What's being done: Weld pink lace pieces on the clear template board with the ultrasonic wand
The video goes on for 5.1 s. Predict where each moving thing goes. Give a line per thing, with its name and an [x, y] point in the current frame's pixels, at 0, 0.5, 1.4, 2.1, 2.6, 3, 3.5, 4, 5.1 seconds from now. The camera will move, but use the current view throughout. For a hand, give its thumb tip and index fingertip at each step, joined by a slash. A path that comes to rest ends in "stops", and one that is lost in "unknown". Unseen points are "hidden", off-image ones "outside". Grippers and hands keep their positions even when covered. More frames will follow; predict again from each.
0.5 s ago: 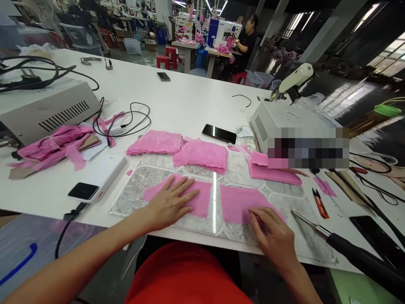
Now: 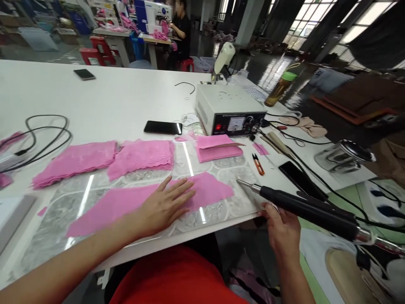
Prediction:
black ultrasonic welding wand: [308, 210] [309, 207] [318, 207] [314, 203] [314, 203] [303, 202] [270, 199] [243, 205] [237, 205]
left hand: [186, 208]/[197, 192] [208, 204]/[224, 194] [209, 207]/[221, 193] [210, 208]/[220, 193] [206, 210]/[216, 193] [184, 210]/[196, 199] [172, 215]/[187, 206] [173, 221]/[186, 205] [170, 215]/[185, 205]
right hand: [266, 203]/[270, 198] [301, 195]/[299, 181] [310, 195]/[298, 186] [300, 194]/[293, 188] [305, 199]/[296, 186] [298, 198]/[289, 187] [271, 201]/[261, 187] [229, 205]/[218, 193] [219, 206]/[212, 198]

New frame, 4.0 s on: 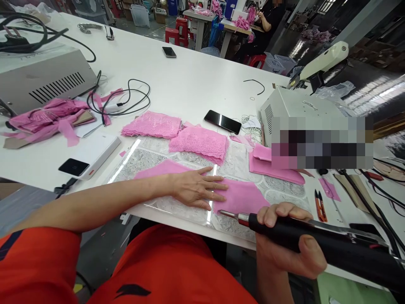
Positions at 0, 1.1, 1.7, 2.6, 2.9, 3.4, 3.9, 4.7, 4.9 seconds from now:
black ultrasonic welding wand: [320, 246] [311, 241] [303, 237] [281, 229] [277, 227] [269, 215] [186, 186] [162, 177] [158, 176]
left hand: [210, 210]/[225, 203] [210, 204]/[225, 202] [182, 201]/[195, 200] [178, 216]/[195, 203] [178, 215]/[195, 203] [152, 184]/[174, 181] [124, 181]/[148, 179] [133, 179]/[154, 176] [133, 179]/[154, 176]
right hand: [304, 237]/[291, 216] [291, 232]/[282, 218] [288, 232]/[277, 211] [261, 220]/[252, 202] [257, 218]/[250, 207] [251, 206]/[253, 185] [167, 176]/[171, 167] [144, 170]/[146, 160] [140, 171]/[142, 162]

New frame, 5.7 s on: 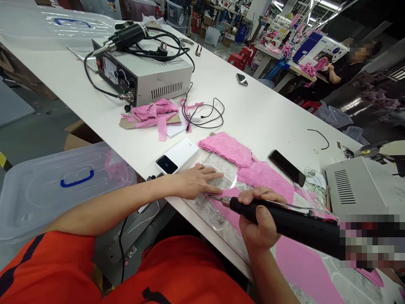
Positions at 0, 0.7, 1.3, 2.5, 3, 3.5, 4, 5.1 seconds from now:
black ultrasonic welding wand: [288, 223] [372, 243] outside outside outside [404, 283] [385, 258] [318, 209]
left hand: [199, 187]/[220, 193] [235, 203]/[244, 204] [265, 234]/[270, 225] [260, 235]/[267, 229] [260, 235]/[268, 229] [261, 240]/[268, 230] [239, 214]/[243, 205] [216, 211]/[225, 204]
right hand: [259, 206]/[265, 200] [337, 218]/[341, 213] [375, 256]/[380, 247] [374, 252]/[378, 245] [369, 250]/[371, 242] [358, 249]/[363, 248] [342, 225]/[348, 220] [292, 191]/[299, 188]

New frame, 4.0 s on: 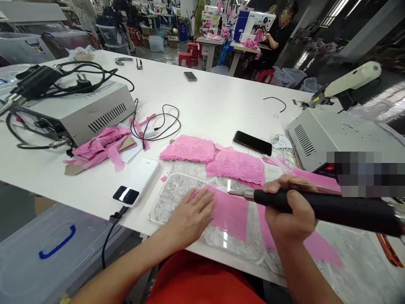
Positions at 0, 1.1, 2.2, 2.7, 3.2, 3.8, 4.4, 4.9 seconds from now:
black ultrasonic welding wand: [323, 210] [264, 186] [313, 189] [345, 207] [324, 202] [265, 182] [262, 181] [253, 186]
left hand: [213, 215]/[217, 203] [191, 222]/[199, 210] [245, 237]/[248, 216] [249, 237]/[252, 218] [223, 233]/[226, 214] [187, 221]/[192, 208] [186, 221]/[190, 209] [184, 223]/[188, 210]
right hand: [287, 192]/[291, 184] [242, 176]/[247, 171] [287, 178]/[289, 171] [306, 192]/[308, 185] [291, 187]/[293, 180] [242, 172]/[245, 168] [238, 172]/[243, 172] [229, 179]/[234, 176]

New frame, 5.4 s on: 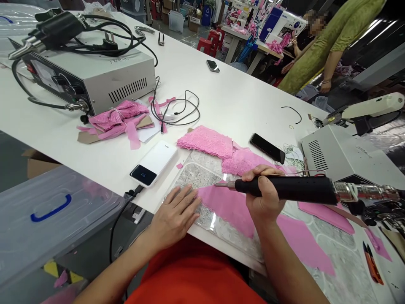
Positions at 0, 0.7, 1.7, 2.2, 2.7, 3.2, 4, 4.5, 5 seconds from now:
black ultrasonic welding wand: [287, 188] [282, 190] [264, 191] [350, 210] [330, 208] [323, 202] [347, 210] [369, 218] [383, 235]
left hand: [196, 211]/[203, 199] [193, 213]/[201, 203] [191, 214]/[200, 205] [203, 218]/[217, 213] [230, 197]/[235, 191] [224, 196]/[234, 191] [223, 196]/[232, 192] [228, 198]/[236, 194] [253, 242]/[262, 235]
right hand: [258, 177]/[264, 176] [254, 178]/[258, 178] [236, 181]/[241, 180] [314, 192]/[316, 189] [301, 192]/[306, 189] [293, 188]/[297, 188] [314, 195]/[316, 193] [328, 199]/[333, 197] [341, 217]/[342, 213]

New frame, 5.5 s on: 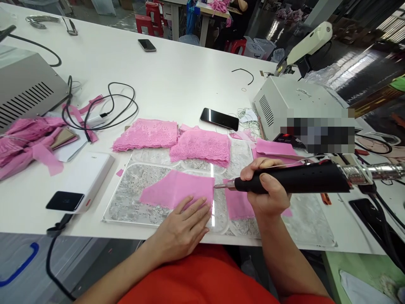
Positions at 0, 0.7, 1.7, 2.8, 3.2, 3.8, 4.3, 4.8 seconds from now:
black ultrasonic welding wand: [292, 181] [290, 180] [293, 193] [311, 175] [308, 174] [306, 171] [344, 183] [350, 179]
left hand: [205, 227]/[214, 217] [206, 227]/[214, 215] [207, 232]/[214, 217] [238, 213]/[236, 196] [239, 214]/[236, 196] [239, 214]/[236, 196] [242, 209]/[240, 192] [242, 209]/[240, 191]
right hand: [261, 175]/[263, 171] [259, 175]/[261, 171] [261, 191]/[262, 185] [283, 168]/[284, 162] [282, 168]/[283, 161] [278, 165]/[282, 162] [314, 174]/[318, 168] [321, 170]/[323, 165]

